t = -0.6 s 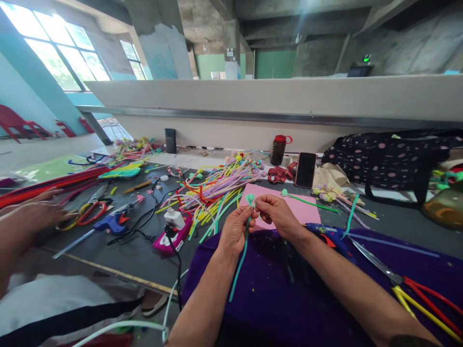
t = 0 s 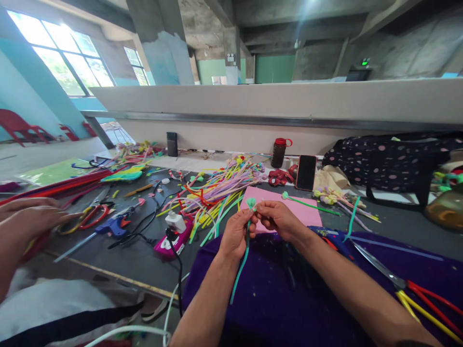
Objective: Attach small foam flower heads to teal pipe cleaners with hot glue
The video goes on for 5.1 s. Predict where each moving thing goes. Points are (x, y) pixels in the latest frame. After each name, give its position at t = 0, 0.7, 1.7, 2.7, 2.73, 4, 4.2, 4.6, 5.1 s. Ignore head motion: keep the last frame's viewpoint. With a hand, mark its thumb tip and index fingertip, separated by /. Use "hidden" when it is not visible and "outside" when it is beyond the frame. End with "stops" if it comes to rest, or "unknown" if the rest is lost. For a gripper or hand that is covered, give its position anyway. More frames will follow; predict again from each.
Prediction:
teal pipe cleaner with mint flower head: (246, 251) (248, 252) (249, 252) (252, 248) (252, 247) (263, 228) (266, 230) (269, 237) (268, 238)
blue hot glue gun: (333, 238) (333, 238) (333, 238) (334, 235) (335, 235) (307, 180) (297, 185) (294, 185) (297, 194)
left hand: (254, 212)/(255, 216) (256, 213)/(257, 217) (256, 212)/(255, 217) (258, 212)/(257, 215) (259, 212)/(257, 215) (260, 196)/(262, 200) (259, 197)/(262, 205) (258, 199)/(257, 206) (256, 197)/(258, 207)
right hand: (258, 210)/(260, 216) (261, 213)/(263, 216) (260, 210)/(263, 216) (346, 249)/(354, 253) (344, 250)/(353, 254) (303, 204)/(300, 197) (295, 208)/(292, 199) (293, 206)/(290, 200) (295, 213)/(285, 209)

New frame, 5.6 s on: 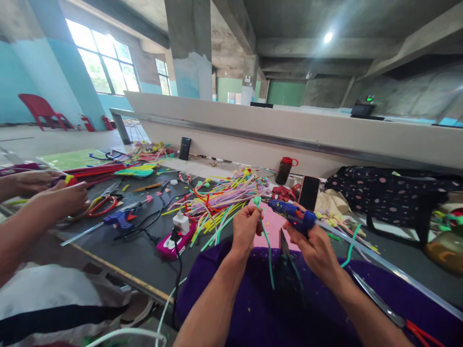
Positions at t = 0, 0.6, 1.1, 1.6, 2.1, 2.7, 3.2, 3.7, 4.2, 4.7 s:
teal pipe cleaner with mint flower head: (268, 243) (267, 242) (268, 243) (268, 242) (267, 242) (268, 242) (270, 241) (276, 257) (278, 257) (277, 261)
blue hot glue gun: (293, 215) (289, 216) (288, 217) (289, 215) (288, 217) (288, 217) (314, 219) (311, 231) (311, 233) (315, 237)
left hand: (262, 209)/(261, 217) (262, 210)/(261, 217) (263, 210)/(262, 218) (262, 211)/(262, 217) (262, 211)/(262, 217) (263, 211)/(262, 217) (265, 208)/(263, 215) (282, 219)/(279, 229) (283, 219)/(280, 229) (286, 222)/(283, 233)
right hand: (288, 231)/(286, 220) (286, 233)/(285, 221) (286, 231)/(283, 223) (288, 230)/(286, 217) (287, 231)/(287, 232) (286, 231)/(285, 228) (316, 226)/(313, 229) (314, 238)/(312, 238) (317, 239)/(316, 236) (303, 232)/(298, 226)

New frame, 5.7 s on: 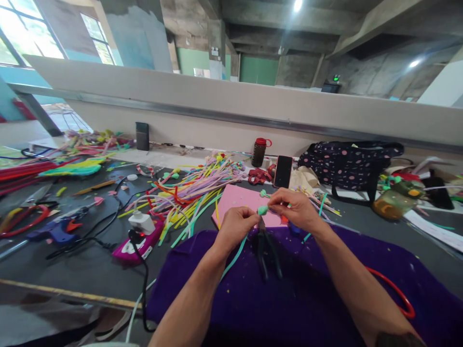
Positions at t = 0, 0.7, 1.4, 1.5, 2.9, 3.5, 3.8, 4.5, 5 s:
teal pipe cleaner with mint flower head: (243, 243) (242, 246) (242, 247) (242, 247) (238, 248) (234, 247) (233, 248) (251, 254) (258, 241)
left hand: (258, 218)/(257, 224) (258, 222)/(259, 226) (258, 222)/(259, 226) (259, 222)/(260, 226) (259, 212)/(258, 221) (256, 209)/(257, 217) (253, 205)/(256, 212) (255, 209)/(255, 212) (252, 205)/(252, 205)
right hand: (273, 208)/(269, 208) (270, 214)/(266, 215) (269, 213)/(266, 216) (270, 213)/(267, 216) (268, 220)/(261, 196) (270, 218)/(262, 197) (269, 213)/(262, 197) (267, 208)/(262, 197) (251, 218)/(254, 223)

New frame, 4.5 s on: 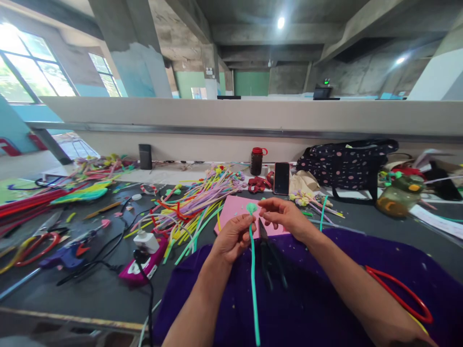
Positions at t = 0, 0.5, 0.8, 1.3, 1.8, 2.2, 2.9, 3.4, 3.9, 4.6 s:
teal pipe cleaner with mint flower head: (253, 265) (259, 252) (263, 252) (254, 249) (245, 251) (246, 251) (246, 250) (247, 250) (247, 250) (228, 259)
left hand: (254, 219)/(254, 222) (250, 216)/(251, 216) (245, 214)/(248, 211) (248, 214)/(250, 218) (249, 215)/(249, 222) (253, 217)/(252, 224) (255, 218)/(252, 225) (257, 219)/(253, 226) (253, 217)/(251, 223) (240, 212)/(242, 215)
right hand: (265, 217)/(260, 207) (250, 228)/(254, 233) (252, 226)/(256, 231) (251, 227)/(253, 233) (257, 218)/(256, 223) (258, 216)/(258, 222) (261, 217)/(261, 222) (261, 216)/(262, 221) (260, 218)/(262, 225) (264, 218)/(260, 218)

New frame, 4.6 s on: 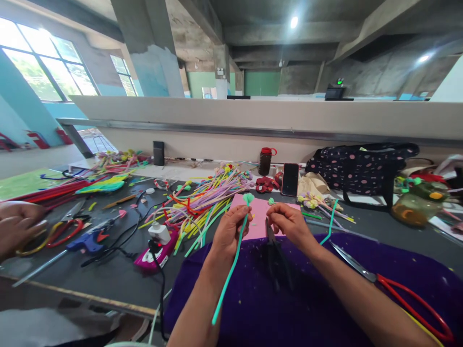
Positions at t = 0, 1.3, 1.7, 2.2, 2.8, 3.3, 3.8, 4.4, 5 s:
teal pipe cleaner with mint flower head: (237, 254) (232, 251) (241, 258) (254, 258) (252, 260) (252, 261) (251, 261) (246, 256) (250, 256)
left hand: (250, 210)/(251, 212) (234, 217)/(235, 219) (242, 220)/(244, 227) (250, 222)/(251, 226) (249, 223)/(249, 230) (249, 225)/(249, 230) (249, 225)/(248, 230) (248, 222)/(244, 228) (251, 224)/(247, 229)
right hand: (273, 217)/(269, 217) (249, 226)/(249, 227) (257, 218)/(255, 220) (257, 223)/(255, 218) (254, 225)/(253, 226) (255, 226)/(255, 227) (255, 224)/(255, 227) (273, 205)/(269, 209) (299, 228)/(307, 235)

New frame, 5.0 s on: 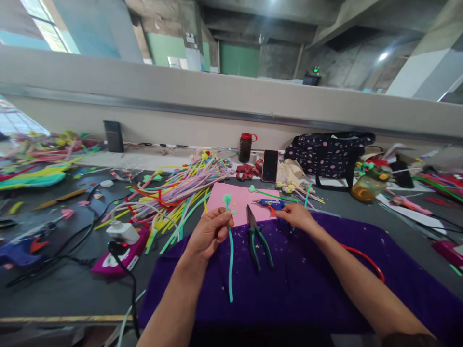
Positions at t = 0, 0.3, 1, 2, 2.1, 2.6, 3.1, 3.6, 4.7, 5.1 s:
teal pipe cleaner with mint flower head: (231, 247) (228, 249) (228, 253) (224, 250) (224, 251) (223, 251) (223, 250) (222, 251) (221, 245) (229, 245)
blue hot glue gun: (273, 204) (271, 206) (259, 184) (244, 206) (243, 206) (244, 206) (242, 206) (244, 205) (266, 184) (274, 203)
left hand: (232, 214)/(228, 220) (225, 214)/(222, 219) (212, 213)/(215, 216) (203, 215)/(207, 216) (203, 215)/(207, 216) (204, 216)/(208, 215) (204, 216)/(209, 214) (204, 215)/(207, 215) (204, 211)/(207, 215) (218, 213)/(219, 215)
right hand: (278, 213)/(285, 219) (275, 214)/(281, 218) (250, 206)/(247, 203) (240, 226)/(237, 225) (240, 226)/(236, 224) (240, 226)/(238, 225) (238, 227)/(239, 228) (239, 227)/(240, 229) (264, 204)/(263, 208) (275, 209)/(274, 211)

